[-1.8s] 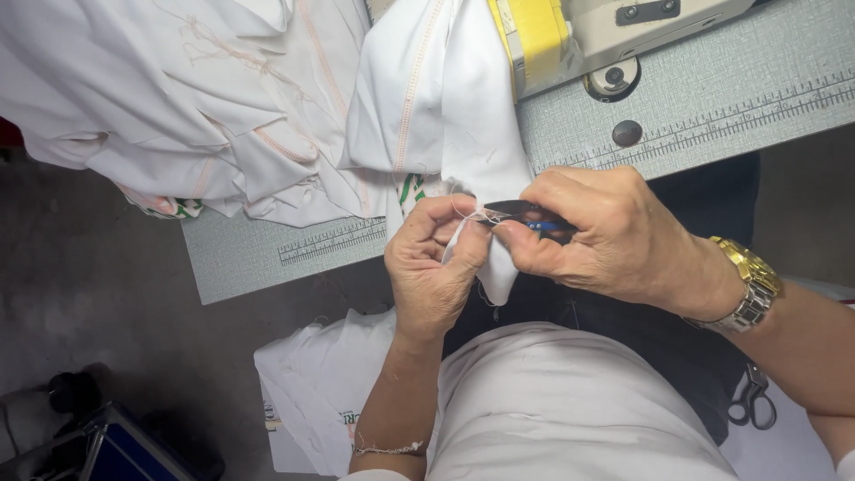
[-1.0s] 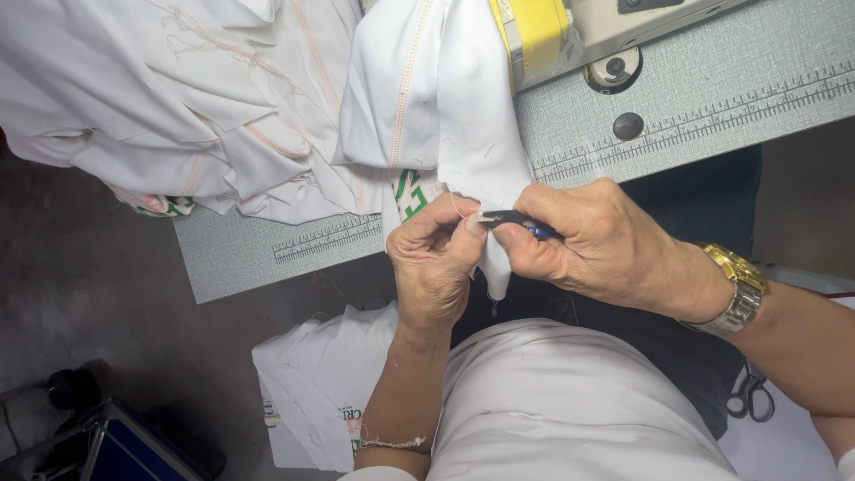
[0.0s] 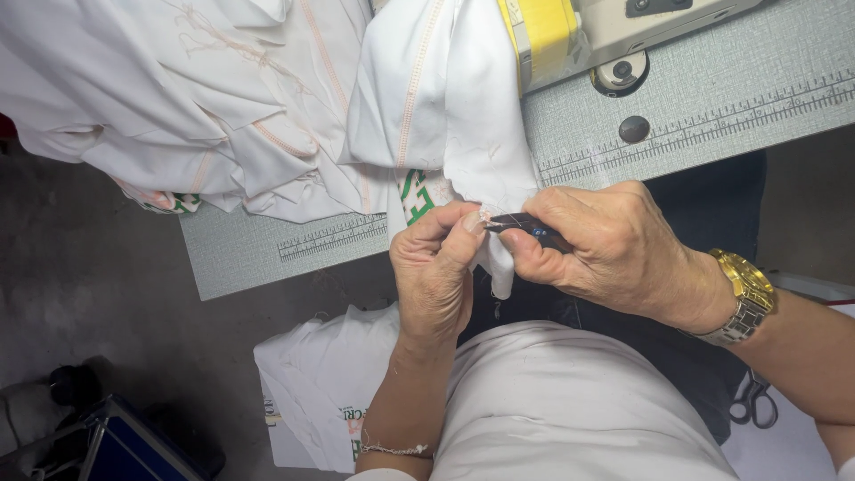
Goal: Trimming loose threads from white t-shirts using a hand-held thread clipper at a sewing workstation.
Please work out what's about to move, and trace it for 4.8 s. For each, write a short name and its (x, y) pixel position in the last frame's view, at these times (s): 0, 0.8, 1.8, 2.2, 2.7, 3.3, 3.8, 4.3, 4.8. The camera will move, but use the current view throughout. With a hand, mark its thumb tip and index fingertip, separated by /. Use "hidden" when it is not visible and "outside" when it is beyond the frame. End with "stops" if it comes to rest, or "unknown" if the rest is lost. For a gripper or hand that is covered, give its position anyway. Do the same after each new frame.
blue-handled thread clipper: (530, 227) (568, 192) (697, 255) (651, 146) (733, 181) (681, 188) (575, 231) (657, 131) (681, 200)
white t-shirt with green print: (448, 127) (452, 126) (489, 256) (490, 180) (477, 144) (465, 146) (454, 148) stops
left hand: (477, 219)/(482, 211) (474, 215)/(465, 208) (496, 291)/(518, 242) (501, 193)/(490, 179) (506, 180)/(525, 186) (519, 189)/(530, 204) (538, 204)/(547, 209) (546, 212)/(543, 206) (529, 200)/(536, 211)
right hand: (510, 234)/(553, 239) (547, 210)/(558, 213) (617, 267)/(598, 231) (595, 154)/(595, 165) (678, 119)/(667, 120) (597, 173)/(601, 194) (558, 192)/(564, 201) (590, 151)/(588, 164) (588, 225)/(582, 237)

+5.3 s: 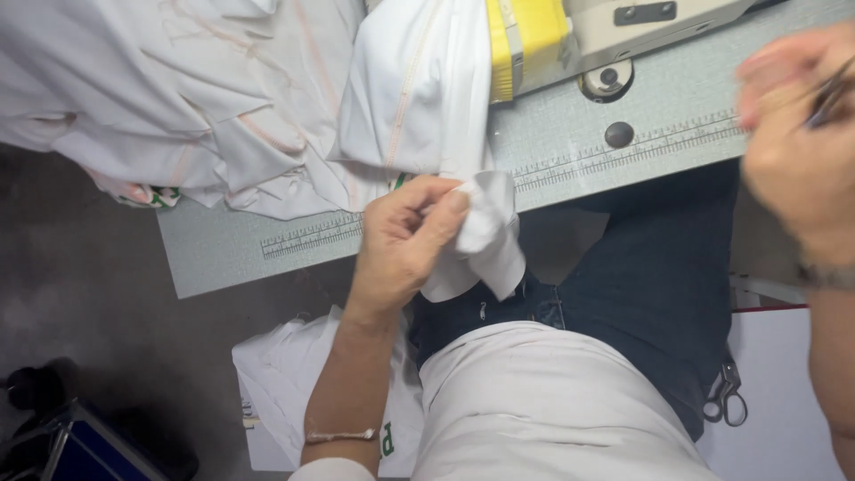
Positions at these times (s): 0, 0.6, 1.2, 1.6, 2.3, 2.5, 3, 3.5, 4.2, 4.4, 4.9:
blue-handled thread clipper: (828, 99) (669, 170) (602, 190) (601, 211) (585, 208) (683, 238) (625, 180) (658, 179) (734, 115) (593, 63) (615, 91)
white t-shirt with green print: (434, 147) (437, 139) (436, 135) (439, 130) (427, 130) (441, 140) (440, 123) (479, 187) (454, 160) (449, 171) (462, 137)
left hand: (458, 202)/(471, 202) (471, 185)/(485, 192) (492, 183)/(503, 194) (460, 166)/(473, 174) (476, 176)/(487, 183) (423, 147)/(436, 162) (481, 160)/(485, 190) (483, 115)/(495, 141) (416, 80)/(427, 96) (440, 67)/(465, 79) (390, 24)/(412, 51)
right hand: (774, 73)/(745, 80) (578, 174)/(576, 190) (538, 193)/(532, 199) (527, 201)/(542, 191) (514, 208)/(535, 176) (582, 256)/(596, 280) (524, 215)/(526, 149) (575, 168)/(575, 175) (638, 90)/(652, 86) (528, 87)/(507, 69) (540, 111)/(546, 141)

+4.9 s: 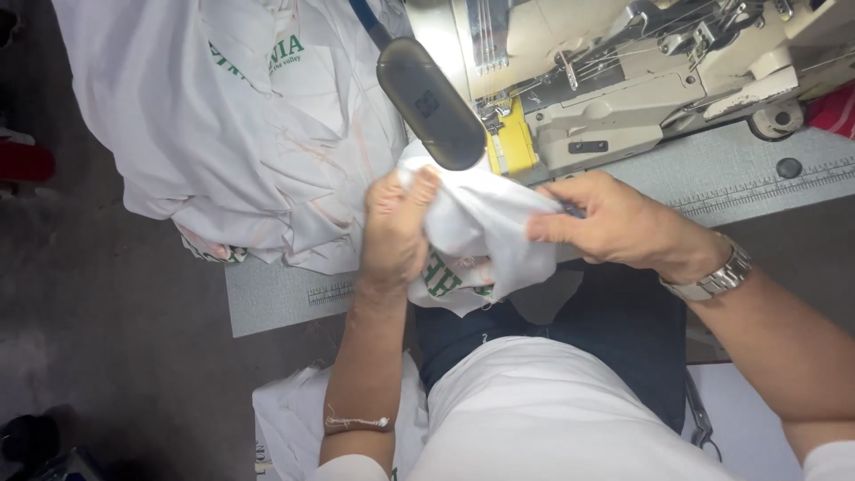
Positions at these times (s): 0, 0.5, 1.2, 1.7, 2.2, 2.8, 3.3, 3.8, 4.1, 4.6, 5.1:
blue-handled thread clipper: (569, 206) (597, 227) (583, 145) (578, 156) (570, 167) (572, 163) (555, 218) (584, 246) (540, 222) (528, 237) (537, 206)
white t-shirt with green print: (478, 227) (488, 241) (472, 213) (463, 210) (460, 220) (481, 212) (484, 202) (493, 200) (485, 200) (491, 196) (485, 201)
left hand: (441, 166)/(452, 179) (424, 181)/(428, 205) (309, 205)/(312, 185) (213, 305)/(195, 314) (423, 258)/(411, 183) (483, 240)/(487, 212) (480, 226)/(490, 226) (489, 220)/(480, 181) (493, 221)/(491, 205) (473, 210)/(474, 197) (475, 218)/(470, 198)
right hand: (526, 214)/(530, 230) (558, 213)/(574, 234) (540, 142)/(540, 171) (523, 172)/(535, 194) (501, 187)/(518, 199) (532, 158)/(511, 135) (513, 203)/(509, 207) (533, 235)/(536, 230) (527, 195)/(527, 199) (505, 247)/(494, 225) (518, 221)/(512, 201)

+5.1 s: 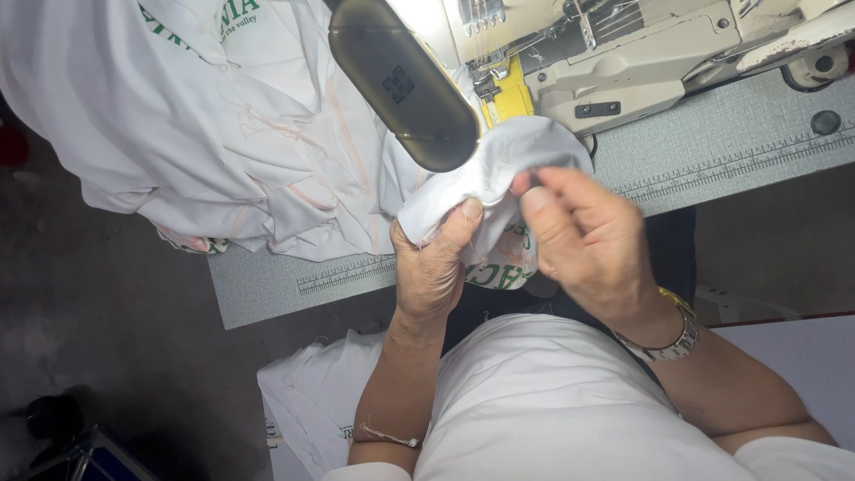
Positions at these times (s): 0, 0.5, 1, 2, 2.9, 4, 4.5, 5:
blue-handled thread clipper: (545, 190) (528, 225) (533, 223) (579, 203) (592, 213) (570, 160) (563, 183) (541, 205)
white t-shirt with green print: (484, 184) (483, 185) (485, 182) (486, 190) (488, 191) (473, 206) (471, 205) (463, 205)
left hand: (474, 204)/(467, 180) (469, 203)/(468, 217) (474, 206)/(482, 209) (480, 215)/(471, 193) (482, 206)/(476, 194) (494, 223)/(486, 209) (478, 246)/(466, 195) (490, 239)/(482, 195)
right hand: (523, 209)/(515, 184) (508, 232)/(496, 224) (508, 222)/(499, 214) (570, 184)/(558, 215) (540, 197)/(539, 182) (533, 175)/(537, 202) (526, 180)/(538, 191) (489, 219)/(477, 211)

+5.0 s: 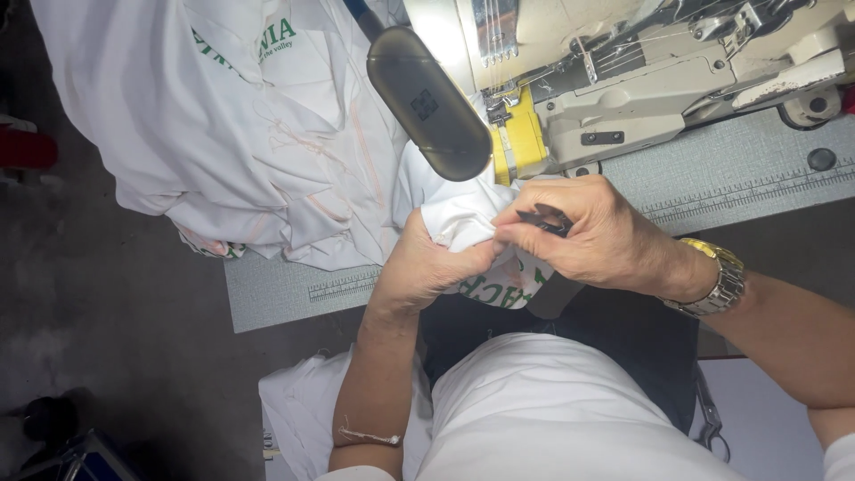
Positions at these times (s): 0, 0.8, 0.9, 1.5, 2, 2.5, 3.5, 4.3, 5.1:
blue-handled thread clipper: (548, 222) (564, 245) (566, 241) (576, 213) (584, 191) (549, 213) (522, 255) (531, 250) (539, 250)
white t-shirt with green print: (474, 220) (473, 214) (466, 212) (461, 217) (473, 233) (474, 227) (453, 218) (461, 213) (468, 211)
left hand: (498, 255)/(492, 213) (508, 276)/(510, 257) (503, 289)/(506, 269) (498, 284)/(457, 275) (466, 216)/(469, 204) (444, 190)/(471, 176) (470, 243)/(472, 233) (479, 241)/(478, 225) (490, 242)/(490, 226)
right hand: (499, 233)/(488, 225) (526, 258)/(516, 266) (533, 279)/(521, 292) (570, 269)/(537, 282) (534, 209)/(534, 186) (498, 207)/(508, 217) (498, 256)/(491, 239) (506, 253)/(502, 236) (513, 252)/(510, 241)

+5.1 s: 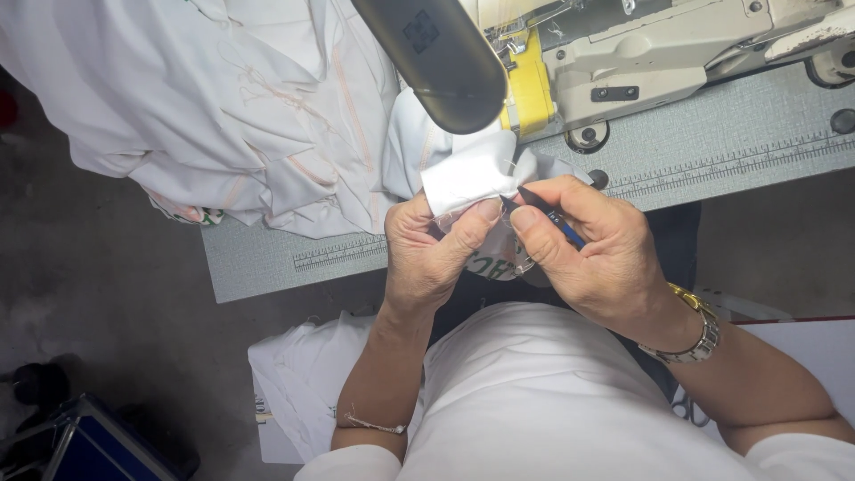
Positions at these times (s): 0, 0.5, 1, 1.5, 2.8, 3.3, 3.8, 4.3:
blue-handled thread clipper: (548, 218) (576, 207) (591, 168) (603, 169) (548, 218) (563, 345) (731, 127) (743, 152)
white t-shirt with green print: (470, 174) (472, 179) (474, 192) (462, 198) (476, 182) (480, 194) (319, 185) (464, 202)
left hand: (494, 209)/(494, 191) (506, 216)/(513, 203) (472, 186)/(492, 216) (428, 192)/(438, 233) (471, 211)/(505, 193) (451, 193)/(466, 229) (185, 188)/(176, 157) (482, 112)/(498, 119)
right hand: (520, 220)/(516, 207) (521, 188)/(520, 192) (539, 192)/(539, 195) (575, 189)/(587, 162) (518, 225)/(580, 240) (544, 342)/(588, 333) (708, 117)/(722, 100) (514, 142)/(503, 132)

